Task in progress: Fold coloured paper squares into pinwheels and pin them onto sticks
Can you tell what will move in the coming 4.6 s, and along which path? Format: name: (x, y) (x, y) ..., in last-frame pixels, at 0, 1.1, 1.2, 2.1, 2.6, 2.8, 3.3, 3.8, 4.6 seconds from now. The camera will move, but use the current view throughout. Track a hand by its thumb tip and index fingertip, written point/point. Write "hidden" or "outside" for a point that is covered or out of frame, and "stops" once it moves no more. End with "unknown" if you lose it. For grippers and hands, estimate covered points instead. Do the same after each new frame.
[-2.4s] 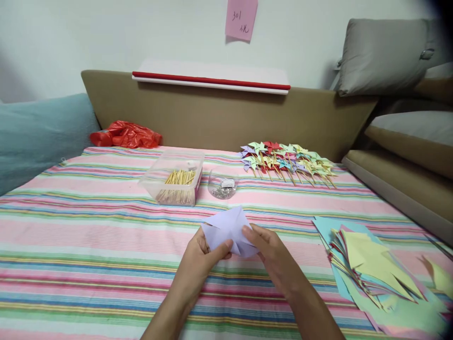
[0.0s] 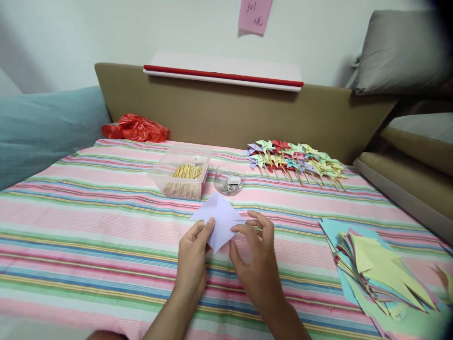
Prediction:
lavender pinwheel paper: (217, 220) (230, 221) (230, 221) (226, 217) (228, 220) (232, 224) (237, 235) (243, 224) (214, 216)
left hand: (217, 219)/(216, 224) (229, 226)/(227, 238) (229, 226)/(228, 238) (227, 225)/(219, 237) (229, 225)/(225, 235) (231, 227)/(225, 234) (235, 235)/(229, 220) (244, 234)/(238, 235) (210, 217)/(209, 224)
right hand: (237, 241)/(232, 231) (236, 230)/(237, 235) (235, 230)/(237, 236) (234, 233)/(234, 235) (236, 233)/(242, 224) (240, 230)/(243, 217) (237, 237)/(232, 235) (246, 226)/(237, 223) (238, 240)/(232, 228)

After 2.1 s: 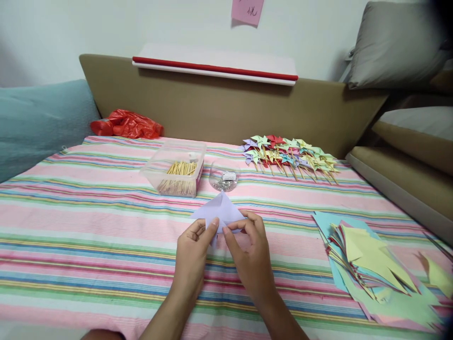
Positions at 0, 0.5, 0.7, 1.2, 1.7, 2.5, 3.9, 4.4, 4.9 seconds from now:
lavender pinwheel paper: (220, 213) (222, 216) (226, 220) (231, 230) (237, 220) (208, 212) (226, 221) (230, 223) (231, 234)
left hand: (221, 221)/(214, 233) (223, 221)/(219, 231) (225, 223)/(220, 230) (229, 231)/(223, 216) (237, 229)/(233, 231) (204, 213)/(203, 220) (227, 225)/(223, 236) (227, 225)/(222, 241) (230, 233)/(218, 249)
right hand: (229, 229)/(228, 231) (230, 229)/(236, 220) (234, 225)/(237, 212) (231, 232)/(226, 230) (239, 221)/(231, 219) (232, 236)/(226, 224) (233, 227)/(235, 234) (233, 229)/(245, 210) (232, 234)/(230, 240)

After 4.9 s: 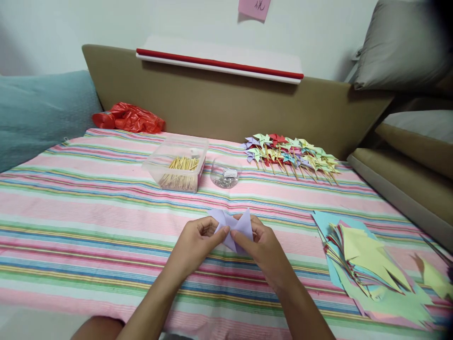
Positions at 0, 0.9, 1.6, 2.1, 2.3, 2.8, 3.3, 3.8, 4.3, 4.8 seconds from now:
lavender pinwheel paper: (231, 229) (233, 217) (214, 212) (216, 215) (219, 213) (226, 215) (228, 216) (228, 214) (218, 216) (224, 225)
left hand: (231, 227)/(219, 243) (229, 220)/(230, 226) (212, 211)/(211, 218) (215, 213)/(211, 228) (218, 215)/(215, 230) (226, 219)/(222, 231) (228, 221)/(227, 228) (227, 221)/(225, 231) (216, 214)/(212, 231) (223, 223)/(209, 238)
right hand: (232, 229)/(231, 235) (235, 219)/(231, 215) (246, 218)/(249, 205) (228, 233)/(222, 234) (234, 226)/(229, 226) (235, 223)/(235, 226) (234, 222)/(236, 227) (233, 222)/(234, 226) (225, 234)/(228, 226) (226, 168)/(226, 172)

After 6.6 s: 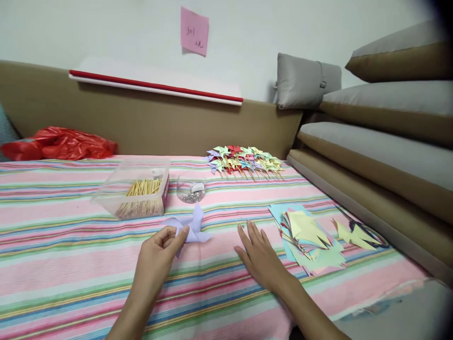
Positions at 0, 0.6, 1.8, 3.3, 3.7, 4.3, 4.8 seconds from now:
lavender pinwheel paper: (190, 229) (189, 225) (203, 233) (211, 233) (212, 233) (213, 236) (208, 241)
small metal pin: (243, 226) hidden (206, 241) (212, 239) (211, 237) hidden hidden
left hand: (190, 229)/(181, 246) (190, 226)/(185, 240) (205, 234)/(200, 247) (211, 239)/(209, 245) (210, 241)/(211, 237) (208, 243)/(211, 238) (203, 244)/(209, 242)
right hand: (237, 249)/(238, 228) (248, 234)/(243, 231) (212, 241)/(206, 244) (216, 236)/(228, 236) (216, 236)/(228, 232) (214, 236)/(217, 242) (213, 239)/(211, 241)

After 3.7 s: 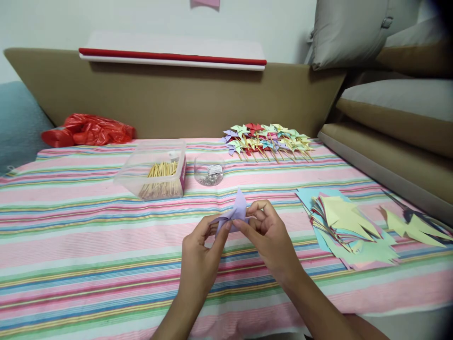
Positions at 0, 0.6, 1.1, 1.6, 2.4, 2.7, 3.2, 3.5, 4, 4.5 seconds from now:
lavender pinwheel paper: (232, 216) (233, 220) (228, 224) (234, 210) (257, 197) (254, 198) (276, 189) (261, 202) (248, 219) (247, 228)
wooden stick: hidden hidden hidden hidden hidden (154, 131) (210, 198) (224, 208) (234, 220) (235, 223)
left hand: (230, 224)/(231, 220) (228, 227)/(231, 221) (223, 227)/(229, 225) (203, 215)/(202, 209) unknown
right hand: (237, 219)/(250, 216) (235, 219)/(238, 226) (233, 222)/(231, 224) (235, 211)/(232, 215) (262, 195)/(251, 196) (259, 196)/(249, 197) (279, 192)/(273, 194) (264, 202)/(257, 198) (259, 212)/(253, 212) (259, 219)/(254, 219)

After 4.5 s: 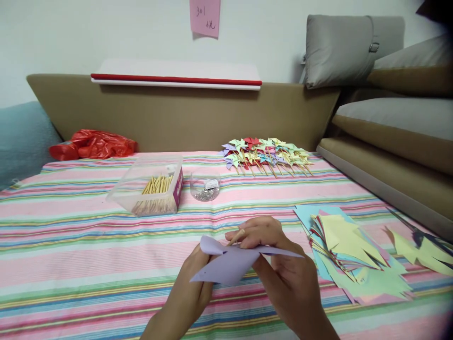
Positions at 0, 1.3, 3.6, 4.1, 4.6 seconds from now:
lavender pinwheel paper: (232, 259) (230, 273) hidden (296, 140) (296, 140)
left hand: (218, 264)/(228, 261) (210, 256)/(211, 256) unknown
right hand: (246, 248)/(240, 250) (242, 257)/(239, 262) unknown

